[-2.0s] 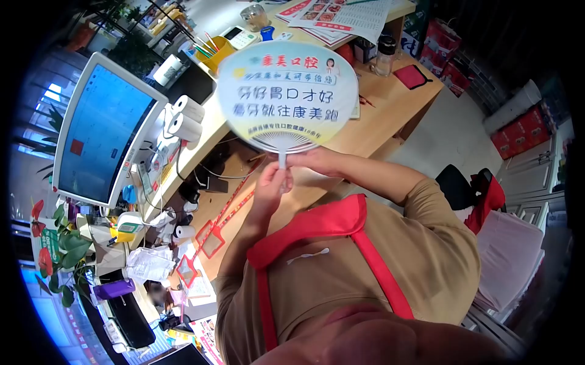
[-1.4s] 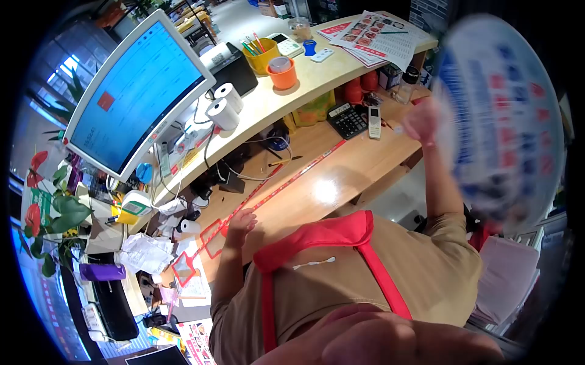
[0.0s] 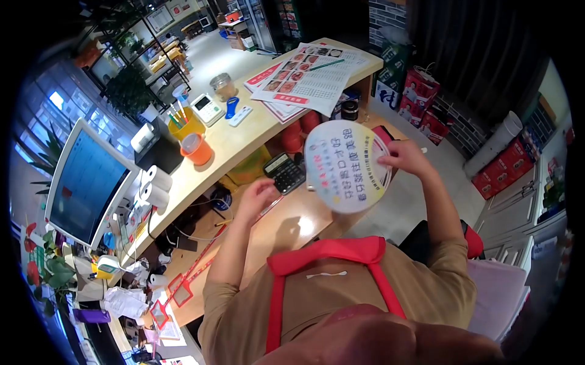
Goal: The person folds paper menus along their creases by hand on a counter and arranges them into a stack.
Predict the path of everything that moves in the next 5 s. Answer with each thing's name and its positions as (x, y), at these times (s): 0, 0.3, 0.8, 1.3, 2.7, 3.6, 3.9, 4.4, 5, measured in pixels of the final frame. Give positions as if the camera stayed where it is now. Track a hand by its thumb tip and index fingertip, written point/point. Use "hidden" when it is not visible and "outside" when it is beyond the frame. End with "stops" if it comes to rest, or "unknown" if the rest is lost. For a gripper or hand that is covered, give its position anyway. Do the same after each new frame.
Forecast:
round plastic hand fan: (347, 167) (392, 153) (377, 136) (458, 76) (391, 63) (440, 40) (431, 43) (424, 38) (365, 68)
green pencil: (326, 65) (326, 65) (326, 65) (326, 65) (268, 147) (266, 198) stops
left hand: (272, 194)/(273, 187) (309, 138)/(310, 121) (306, 107)/(309, 102) (279, 108)/(285, 103) (268, 167)/(264, 163) (268, 212)/(265, 213) (267, 211)/(265, 211) (263, 212)/(262, 213) (264, 204)/(261, 204)
right hand: (401, 151)/(402, 155) (423, 153)/(423, 154) (416, 153)/(419, 154) (427, 102)/(426, 108) (407, 75)/(409, 77) (415, 67)/(418, 75) (413, 70)/(410, 76) (401, 69)/(400, 71) (387, 75)/(388, 82)

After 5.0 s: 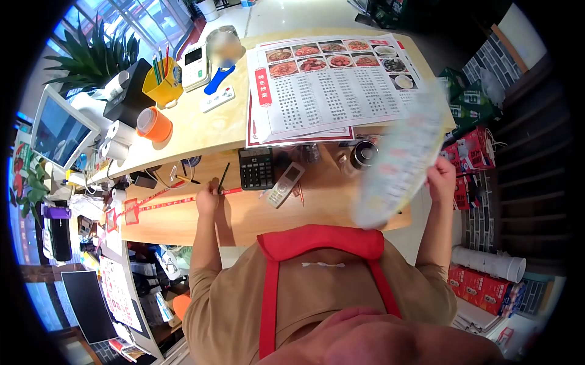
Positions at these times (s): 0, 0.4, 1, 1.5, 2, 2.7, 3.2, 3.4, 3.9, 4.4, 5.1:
round plastic hand fan: (402, 155) (399, 141) (514, 224) (283, 200) (253, 223) (259, 232) stops
small white eraser: (171, 104) (171, 104) (171, 104) hidden hidden hidden (329, 92) (335, 76) (321, 82) (315, 82) (315, 89)
left hand: (215, 188)/(213, 185) (205, 161)/(208, 153) (211, 110)/(208, 101) (210, 112)/(205, 102) (192, 106)/(191, 100) (209, 80)/(209, 81) (323, 130)/(340, 117) (316, 119)/(323, 99) (325, 153)/(319, 110) (321, 149)/(320, 108) (321, 147)/(319, 109)
right hand: (435, 165)/(429, 172) (434, 168)/(438, 169) (447, 170)/(444, 177) (336, 192)/(337, 190) (294, 214)/(285, 203) (342, 205)/(332, 196) (342, 93)/(331, 95) (337, 77)/(333, 76) (322, 87)/(321, 82) (314, 82)/(315, 79) (315, 87)/(314, 82)

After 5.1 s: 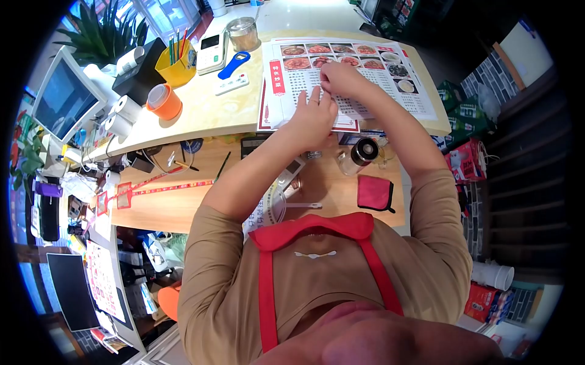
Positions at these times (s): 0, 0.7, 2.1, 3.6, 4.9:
left hand: (327, 137)/(329, 101) (324, 137)/(330, 98) (332, 136)/(330, 99) (330, 140)/(343, 99) (345, 139)/(359, 98)
right hand: (326, 82)/(325, 78) (324, 77)/(325, 76) (318, 71)/(321, 68) (356, 74)/(358, 72) (355, 74)/(356, 72)

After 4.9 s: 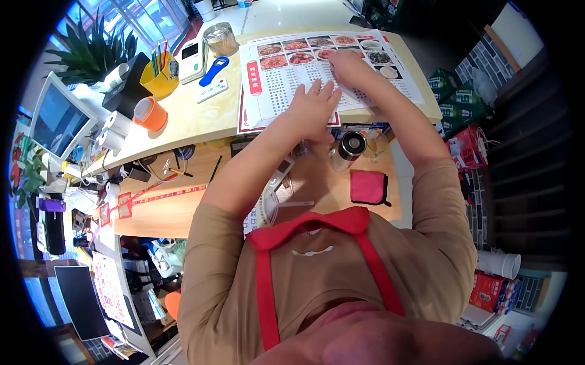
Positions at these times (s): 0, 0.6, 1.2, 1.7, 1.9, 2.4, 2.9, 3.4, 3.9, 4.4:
right hand: (333, 68)/(334, 65) (332, 67)/(333, 65) (332, 62)/(333, 59) (334, 64)/(335, 63) (331, 59)/(333, 57) (321, 62)/(324, 60) (309, 58)/(310, 56) (311, 61)/(313, 59) (317, 62)/(316, 58) (351, 70)/(352, 65)

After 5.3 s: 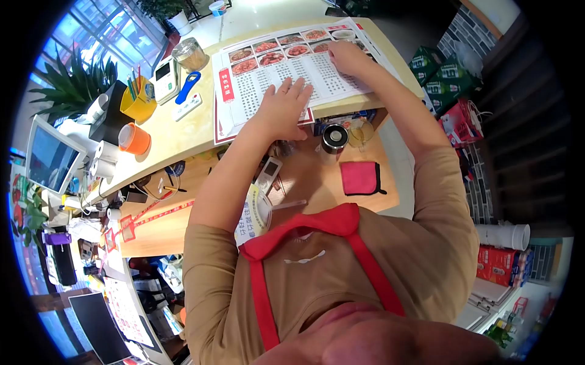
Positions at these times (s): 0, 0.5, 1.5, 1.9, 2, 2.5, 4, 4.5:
printed paper menu sheet: (303, 70) (303, 70) (303, 70) (303, 70) (303, 70) (303, 70) (305, 74) (312, 20)
small white eraser: hidden hidden hidden hidden hidden hidden (407, 78) (415, 69)
right hand: (335, 52)/(337, 52) (338, 53)/(340, 52) (341, 53)/(340, 52) (334, 51)/(335, 51) (335, 53)/(335, 52) (337, 46)/(337, 45) (408, 65)/(408, 64) (419, 65)/(419, 64)

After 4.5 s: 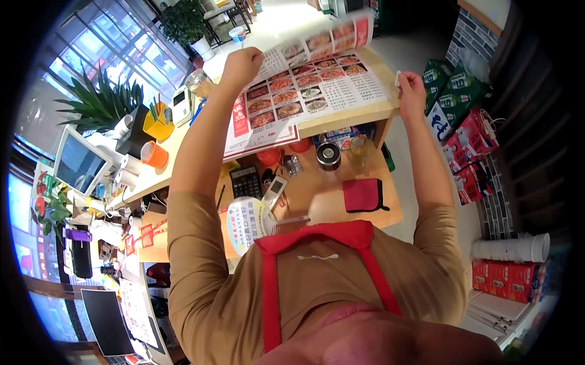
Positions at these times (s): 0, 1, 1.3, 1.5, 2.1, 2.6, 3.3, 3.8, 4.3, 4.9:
printed paper menu sheet: (306, 46) (307, 88) (307, 94) (309, 98) (307, 102) (310, 99) (313, 105) (310, 87) (309, 85) (297, 94)
left hand: (262, 57)/(259, 57) (252, 89)/(258, 88) (252, 102)/(254, 100) (252, 106)/(254, 104) (253, 120)/(258, 111) (292, 132)/(289, 115) (330, 143)/(328, 131) (364, 116)/(367, 118) (321, 124)/(324, 100) (310, 128)/(308, 107)

